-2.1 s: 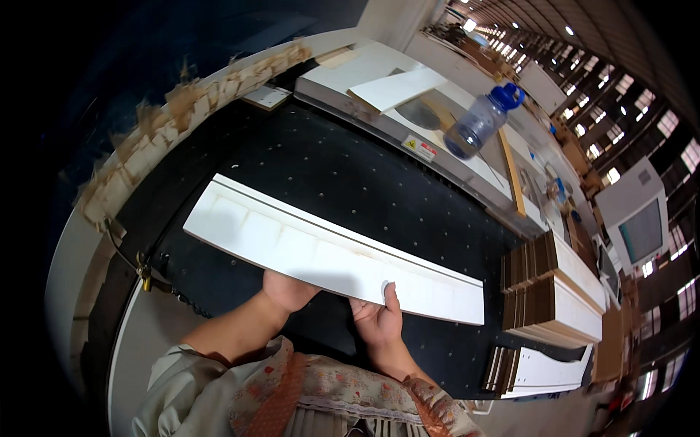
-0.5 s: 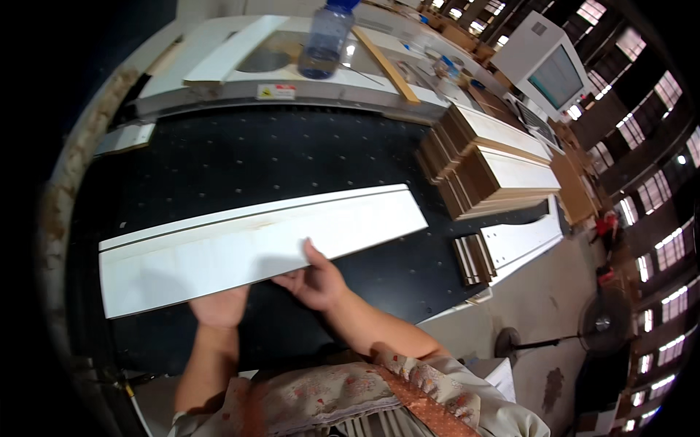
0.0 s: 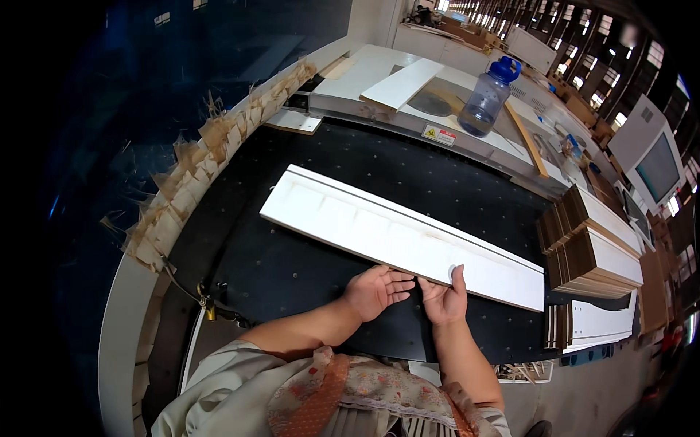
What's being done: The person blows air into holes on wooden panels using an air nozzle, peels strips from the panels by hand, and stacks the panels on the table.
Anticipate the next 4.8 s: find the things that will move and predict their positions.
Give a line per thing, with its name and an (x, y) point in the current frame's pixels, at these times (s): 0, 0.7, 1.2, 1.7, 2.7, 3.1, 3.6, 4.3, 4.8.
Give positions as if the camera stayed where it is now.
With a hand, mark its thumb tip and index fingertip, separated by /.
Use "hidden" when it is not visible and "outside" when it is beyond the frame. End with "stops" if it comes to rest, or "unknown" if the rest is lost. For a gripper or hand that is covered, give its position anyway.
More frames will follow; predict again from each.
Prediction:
white grooved panel: (410, 238) (463, 226) (512, 264) (540, 279) (533, 327) (522, 303) (448, 202) (415, 174) (402, 174)
white curved panel with drilled holes: (291, 121) (291, 121) (291, 121) (431, 135) (441, 169) (457, 192) (411, 249) (409, 245) (404, 254)
thin wooden offcut strip: hidden hidden hidden (330, 151) (406, 268) stops
left hand: (386, 264)/(406, 269) (378, 229)/(377, 228) (270, 129)/(265, 123) (373, 159)/(369, 145) (382, 165)/(371, 148) (368, 189)/(361, 167) (359, 240)/(347, 209) (348, 236)/(340, 212) (408, 200)/(411, 183)
right hand: (464, 265)/(442, 254) (469, 277)/(466, 269) (533, 338)/(533, 328) (553, 362)/(545, 341) (528, 374)/(529, 355) (526, 351)/(520, 332) (467, 211)/(454, 208) (439, 215)/(421, 213) (466, 332)/(483, 313)

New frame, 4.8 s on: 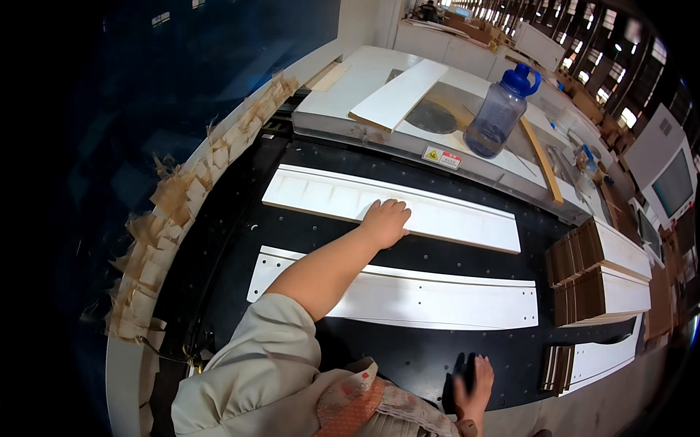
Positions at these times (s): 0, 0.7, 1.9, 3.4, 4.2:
white grooved panel: (396, 210) (363, 163) (369, 166) (279, 140) (279, 140)
white curved panel with drilled holes: (399, 297) (399, 297) (399, 297) (472, 320) (446, 276)
thin wooden offcut strip: (399, 324) (399, 324) (399, 324) (471, 379) (450, 427)
left hand: (404, 233)/(407, 213) (355, 172)/(351, 167) (370, 180)/(365, 170) (414, 351)/(436, 321) (403, 290)/(412, 260)
right hand: (460, 378)/(479, 360) (457, 385)/(472, 371) (460, 384)/(470, 375) (477, 399)/(486, 398) (436, 428)/(434, 428)

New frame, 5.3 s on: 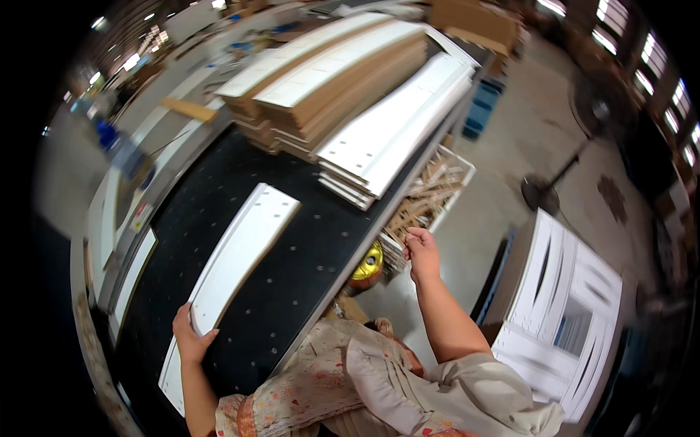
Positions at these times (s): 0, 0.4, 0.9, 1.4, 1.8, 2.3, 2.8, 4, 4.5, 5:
white curved panel with drilled holes: (219, 279) (218, 307) (202, 276) (194, 280) (198, 278) (194, 281) stops
yellow air nozzle gun: hidden outside outside outside (206, 375) (191, 410) (187, 410) (206, 423) (200, 418) (199, 420)
left hand: (214, 334)/(187, 305) (228, 344)/(195, 323) (232, 436)/outside outside (223, 383)/(215, 381) (201, 414)/(202, 419) (198, 416)/(199, 420) (216, 430)/(212, 430) (214, 425)/(212, 428) (211, 427)/(211, 430)
right hand: (408, 235)/(407, 231) (209, 312)/(180, 289) (199, 287)/(187, 268) (196, 285)/(179, 263) (199, 288)/(179, 264) (198, 286)/(175, 263) (198, 285)/(174, 263) (194, 292)/(171, 269) (199, 284)/(176, 261) (198, 285)/(174, 260)

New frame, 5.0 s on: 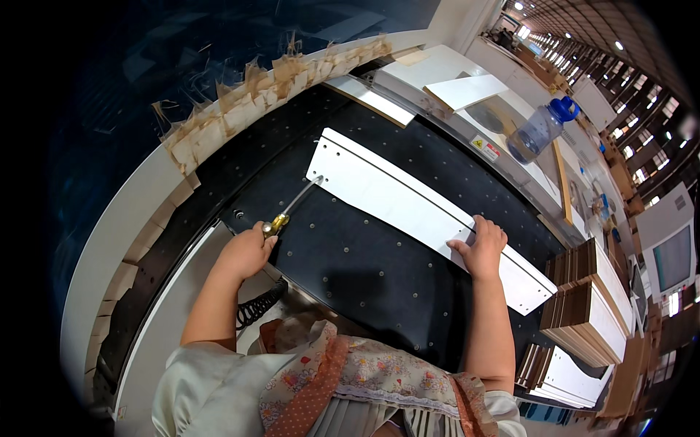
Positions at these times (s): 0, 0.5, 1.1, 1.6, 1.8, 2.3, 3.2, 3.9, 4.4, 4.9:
white curved panel with drilled holes: (434, 219) (434, 219) (449, 235) (441, 235) (437, 238) (607, 229) (563, 317) (562, 320) (563, 322) (563, 326)
yellow air nozzle gun: (279, 222) (273, 217) (367, 282) (345, 286) (330, 287) (384, 285) (391, 286) (377, 273) (400, 262) (394, 255)
left hand: (273, 238)/(261, 229) (268, 232)/(257, 226) (351, 289)/(343, 277) (329, 294)/(323, 284) (316, 297)/(314, 291) (364, 293)/(359, 277) (368, 290)/(357, 281) (355, 279)/(344, 271) (377, 268)/(365, 259) (373, 264)/(361, 255)
right hand: (452, 244)/(477, 218) (454, 245)/(477, 221) (456, 252)/(470, 221) (457, 247)/(462, 231) (448, 249)/(455, 239) (593, 245)/(609, 235) (570, 327)/(573, 323) (568, 331)/(572, 326) (569, 335)/(574, 327) (569, 337)/(573, 330)

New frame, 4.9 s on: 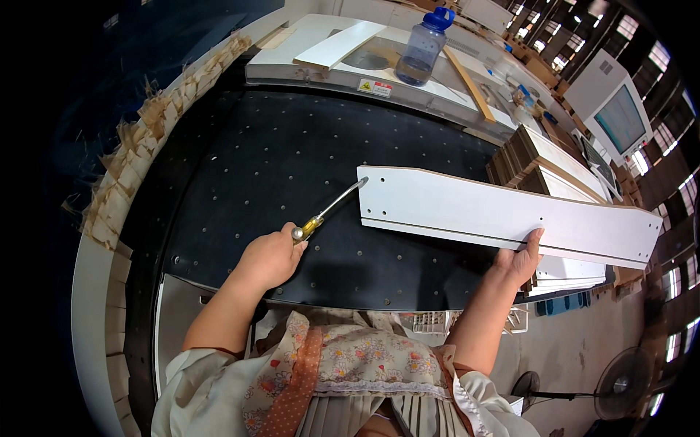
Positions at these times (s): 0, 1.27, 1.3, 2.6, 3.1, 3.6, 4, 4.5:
white curved panel with drilled holes: (527, 220) (556, 267) (556, 267) (577, 268) stops
yellow air nozzle gun: (311, 226) (164, 251) (169, 250) (153, 258) (151, 275) stops
left hand: (303, 244)/(290, 241) (164, 242)/(152, 233) (170, 244)/(156, 234) (170, 262)/(162, 259) (256, 274)/(251, 266) (263, 270)/(254, 255) (272, 265)/(260, 249) (271, 269)/(262, 254)
right hand: (537, 227)/(540, 219) (580, 268)/(576, 270) (581, 268)/(577, 271) (563, 238)/(567, 227) (516, 168)/(538, 152) (523, 159)/(528, 157) (529, 151)/(527, 151) (532, 165)/(535, 165)

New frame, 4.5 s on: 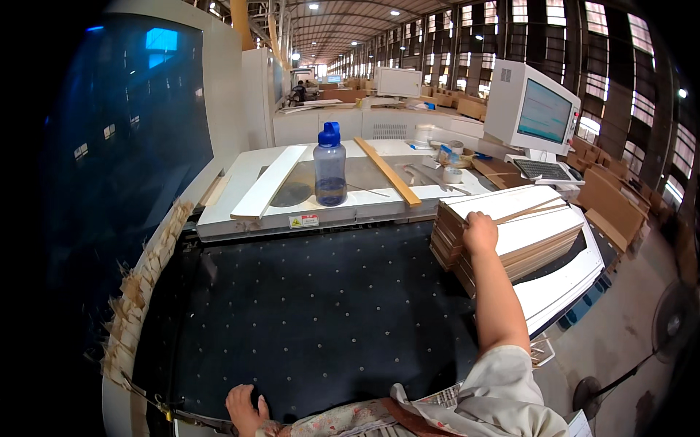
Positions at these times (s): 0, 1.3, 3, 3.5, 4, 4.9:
white grooved panel: (509, 201) (357, 284) (297, 321) (306, 319) (317, 314) (321, 318)
left hand: (261, 399)/(250, 389) (212, 366)/(234, 358) (291, 329)/(277, 314) (268, 328)/(291, 318) (314, 348)/(317, 329) (288, 336)/(303, 328)
right hand: (467, 226)/(471, 225) (354, 373)/(347, 357) (345, 318)/(339, 304) (349, 314)/(346, 307) (356, 312)/(353, 300) (341, 314)/(337, 306)

